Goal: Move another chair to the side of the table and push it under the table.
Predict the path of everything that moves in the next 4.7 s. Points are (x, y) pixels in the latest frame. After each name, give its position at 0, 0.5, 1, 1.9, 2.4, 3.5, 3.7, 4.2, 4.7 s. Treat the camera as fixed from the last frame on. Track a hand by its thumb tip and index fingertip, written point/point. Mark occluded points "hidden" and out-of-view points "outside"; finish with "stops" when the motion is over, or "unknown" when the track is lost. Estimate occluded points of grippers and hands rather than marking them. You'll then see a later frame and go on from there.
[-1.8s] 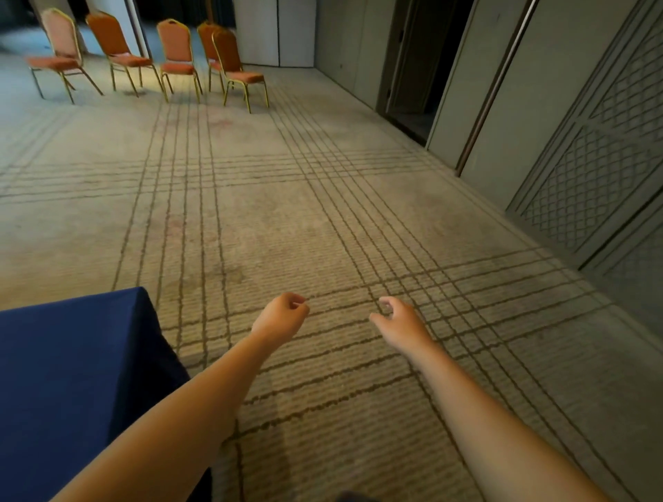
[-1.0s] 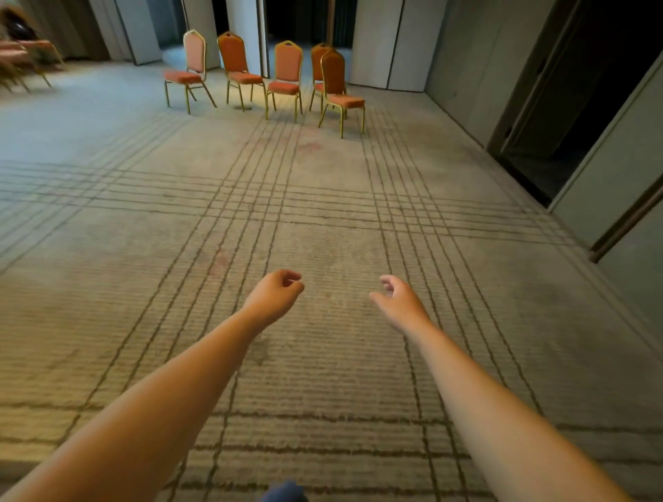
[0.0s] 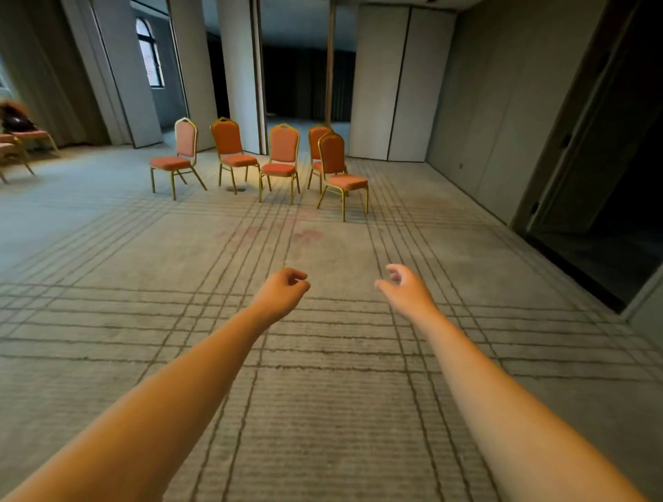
left hand: (307, 280)/(305, 277) (309, 191)/(306, 190) (323, 162)/(322, 163) (343, 143)/(342, 144) (354, 140)/(352, 141) (343, 143)/(341, 145) (340, 146)/(338, 149) (336, 157)/(335, 160) (334, 172)/(332, 175)
right hand: (375, 278)/(385, 266) (351, 190)/(359, 187) (350, 166)/(356, 166) (362, 145)/(367, 145) (370, 142)/(373, 143) (358, 141)/(358, 141) (354, 143)/(354, 144) (348, 155)/(348, 157) (351, 169)/(351, 171)

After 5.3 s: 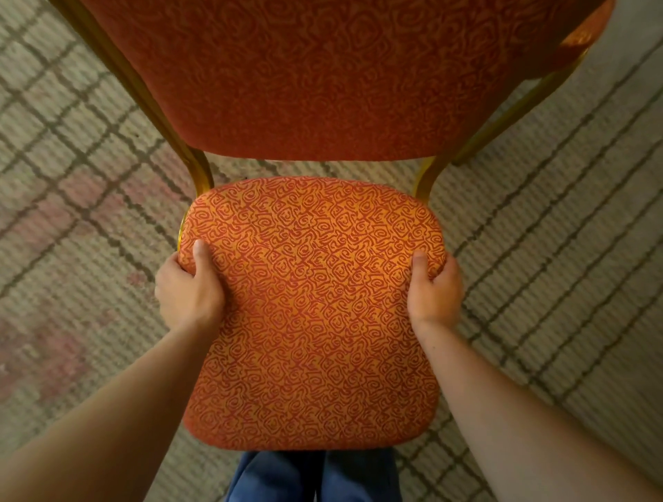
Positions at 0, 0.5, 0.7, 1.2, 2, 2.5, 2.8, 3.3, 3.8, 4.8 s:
orange banquet chair with gold frame: (314, 212) (317, 215) (315, 216) (315, 215) (310, 214) (289, 200) (168, 172) hidden hidden hidden
left hand: (194, 240)/(193, 262) (173, 228)/(191, 264) (173, 227)/(190, 262) (168, 224)/(178, 263) (162, 219)/(171, 262) (21, 252)/(105, 308) outside unknown
right hand: (422, 252)/(444, 251) (427, 237)/(431, 256) (427, 235)/(428, 255) (425, 233)/(429, 247) (423, 233)/(415, 261) (478, 226)/(454, 269) (615, 159)/(501, 271) unknown

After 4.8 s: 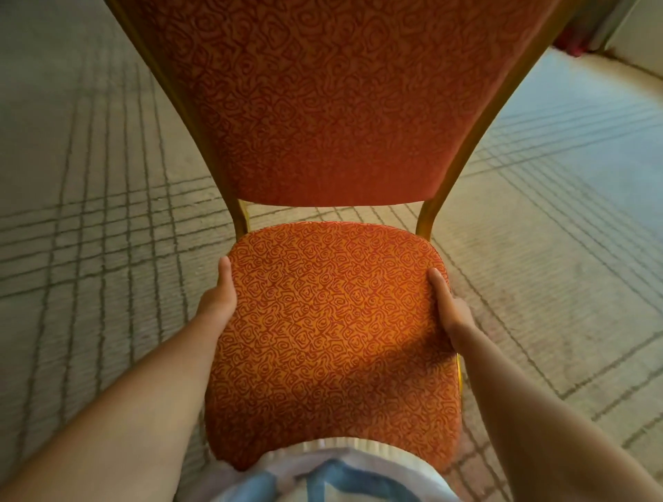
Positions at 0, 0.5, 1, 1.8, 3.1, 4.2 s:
orange banquet chair with gold frame: (335, 240) (264, 169) (213, 98) (184, 27) outside outside
left hand: (224, 254)/(228, 295) (175, 197)/(186, 240) (137, 109)/(147, 157) (131, 36)/(139, 76) outside/(84, 7) outside
right hand: (432, 267)/(429, 295) (341, 170)/(348, 205) (274, 94)/(289, 138) (233, 24)/(248, 59) outside outside

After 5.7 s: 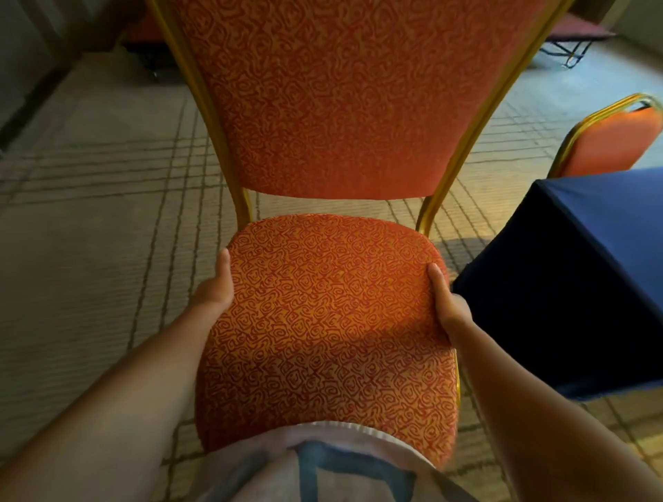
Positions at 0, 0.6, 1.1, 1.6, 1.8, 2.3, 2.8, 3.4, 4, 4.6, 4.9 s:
orange banquet chair with gold frame: (335, 230) (376, 113) (428, 82) (487, 58) (509, 58) (570, 48) (626, 54) (627, 92) (599, 136) (592, 150) (588, 155)
left hand: (228, 251)/(226, 292) (307, 103)/(295, 144) (371, 72)/(358, 111) (436, 44)/(416, 78) (461, 44)/(440, 74) (525, 27)/(500, 58) (582, 35)/(559, 61) (596, 72)/(576, 88) (568, 118)/(554, 125) (565, 131)/(552, 137) (561, 134)/(543, 144)
right hand: (434, 261)/(430, 297) (439, 138)/(435, 180) (482, 95)/(476, 135) (534, 72)/(523, 108) (553, 70)/(539, 110) (605, 56)/(587, 97) outside/(643, 87) (658, 108)/(649, 115) (624, 154)/(614, 161) (614, 170)/(606, 173) (611, 173)/(603, 177)

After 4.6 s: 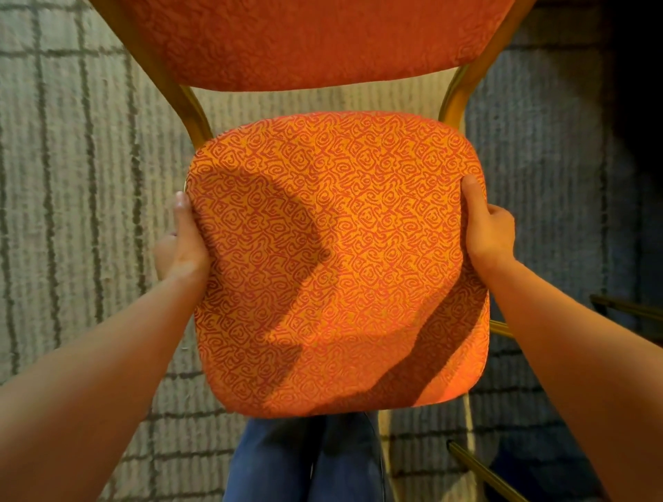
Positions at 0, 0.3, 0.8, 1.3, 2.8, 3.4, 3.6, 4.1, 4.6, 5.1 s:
orange banquet chair with gold frame: (331, 171) (333, 176) (338, 137) stops
left hand: (179, 194)/(200, 245) (185, 199)/(198, 240) (221, 203)/(196, 210) (286, 245)/(246, 237) unknown
right hand: (466, 177)/(475, 222) (461, 183)/(471, 227) (438, 213)/(455, 215) (458, 273)/(499, 237) unknown

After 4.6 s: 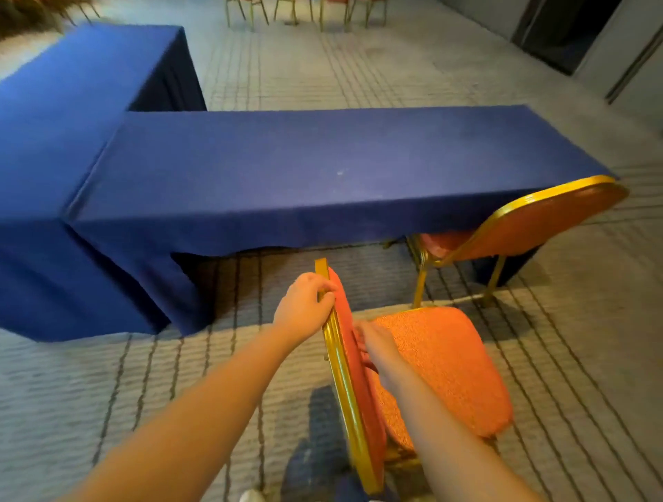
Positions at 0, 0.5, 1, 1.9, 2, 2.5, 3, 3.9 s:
orange banquet chair with gold frame: (388, 373) (388, 373) (387, 359) (450, 460) (454, 470) (449, 472) (449, 472) (445, 467)
left hand: (330, 293)/(339, 291) (333, 289)/(338, 296) (338, 293)/(323, 308) (469, 498)/(432, 496) outside (449, 486)/(431, 487) (406, 451)/(385, 445) (394, 440)/(360, 427)
right hand: (353, 326)/(345, 330) (311, 358)/(343, 326) (332, 378)/(347, 338) outside outside outside outside outside

